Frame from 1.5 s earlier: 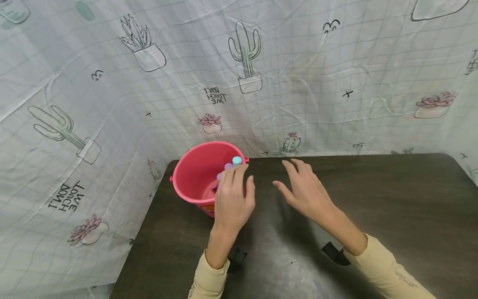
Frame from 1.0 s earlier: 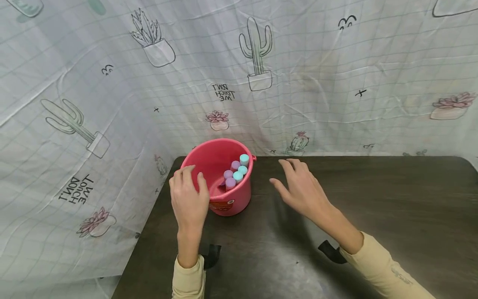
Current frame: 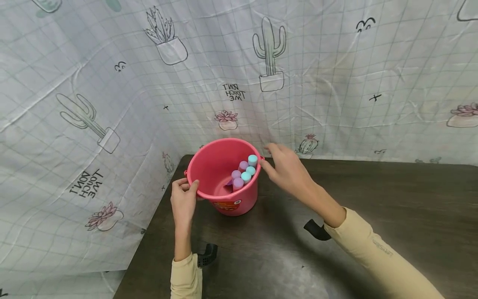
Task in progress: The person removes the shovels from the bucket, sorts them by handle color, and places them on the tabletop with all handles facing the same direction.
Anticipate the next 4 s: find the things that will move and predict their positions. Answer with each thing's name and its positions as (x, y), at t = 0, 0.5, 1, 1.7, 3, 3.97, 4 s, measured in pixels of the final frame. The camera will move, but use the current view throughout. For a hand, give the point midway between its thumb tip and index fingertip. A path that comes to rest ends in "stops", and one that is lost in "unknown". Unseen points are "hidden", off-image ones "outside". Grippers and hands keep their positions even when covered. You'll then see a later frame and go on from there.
purple toy shovel with pink handle: (243, 166) (243, 166) hidden hidden (233, 170) (235, 147) (235, 146)
right hand: (270, 156) (250, 153) (236, 157) (243, 162) (240, 164) (256, 141) (257, 141)

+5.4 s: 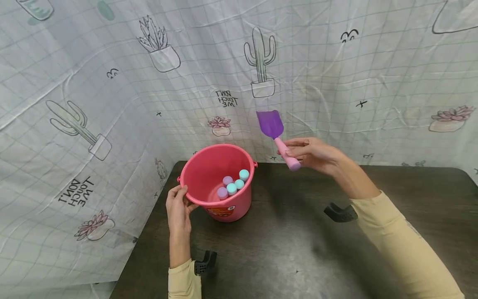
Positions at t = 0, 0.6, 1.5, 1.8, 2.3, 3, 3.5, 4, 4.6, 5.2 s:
purple toy shovel with pink handle: (278, 140) (301, 141) (305, 156) (308, 163) (308, 171) (307, 179) (309, 181) (310, 179) (309, 185) (309, 185)
right hand: (291, 150) (307, 151) (317, 165) (318, 171) (317, 180) (317, 189) (315, 194) (315, 194) (316, 184) (316, 174)

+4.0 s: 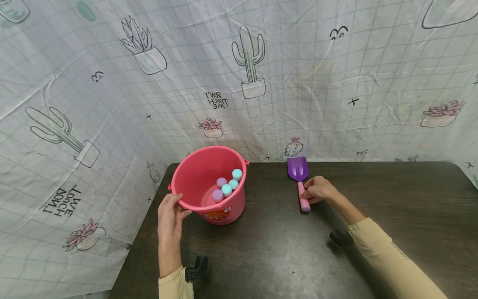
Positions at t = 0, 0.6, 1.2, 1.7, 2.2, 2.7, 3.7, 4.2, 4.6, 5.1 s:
purple toy shovel with pink handle: (300, 183) (284, 194) stops
right hand: (309, 192) (310, 183) (310, 173) (304, 168) (292, 163) (279, 162) (259, 164) (250, 164) (245, 166) (239, 165)

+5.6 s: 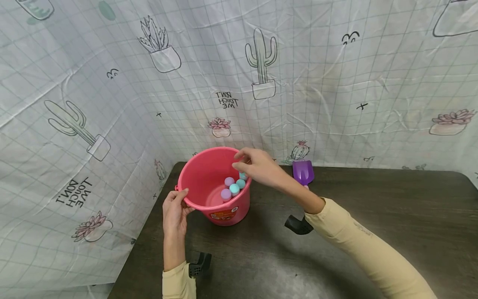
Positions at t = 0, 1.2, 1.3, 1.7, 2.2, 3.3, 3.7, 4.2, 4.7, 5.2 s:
purple toy shovel with pink handle: (229, 182) (229, 182) (229, 182) (229, 182) (229, 182) (229, 182) (229, 182) (224, 187) (224, 187) (218, 192)
right hand: (242, 164) (231, 163) (230, 163) (226, 166) (221, 175) (223, 184) (224, 184) (227, 187) (228, 187) (227, 183)

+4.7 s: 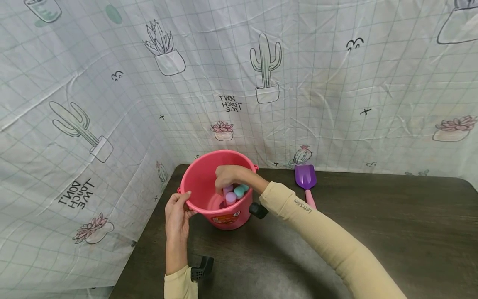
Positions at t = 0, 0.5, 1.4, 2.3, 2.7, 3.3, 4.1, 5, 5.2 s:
purple toy shovel with pink handle: (227, 190) (221, 197) (222, 194) (225, 183) (227, 178) (234, 163) (257, 152) (285, 153) (290, 154)
left hand: (197, 193) (196, 194) (196, 193) (193, 189) (192, 189) (192, 190) (190, 183) (191, 186) (190, 189)
right hand: (231, 190) (230, 186) (229, 186) (240, 170) (245, 164) (250, 164) (269, 156) (296, 159) (301, 160)

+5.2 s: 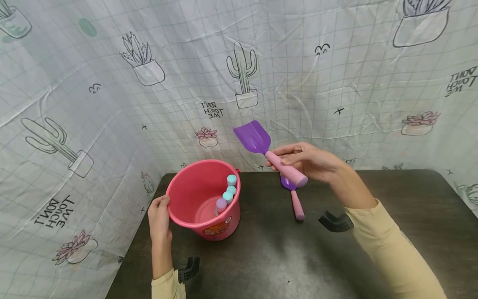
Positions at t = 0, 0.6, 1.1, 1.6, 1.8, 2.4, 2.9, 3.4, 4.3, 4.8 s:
purple toy shovel with pink handle: (269, 154) (277, 157) (280, 161) (283, 161) (285, 161) (290, 163) (299, 166) (308, 171) (316, 179) (319, 183)
right hand: (281, 160) (290, 163) (293, 166) (295, 167) (296, 166) (302, 170) (310, 172) (319, 176) (327, 184) (330, 187)

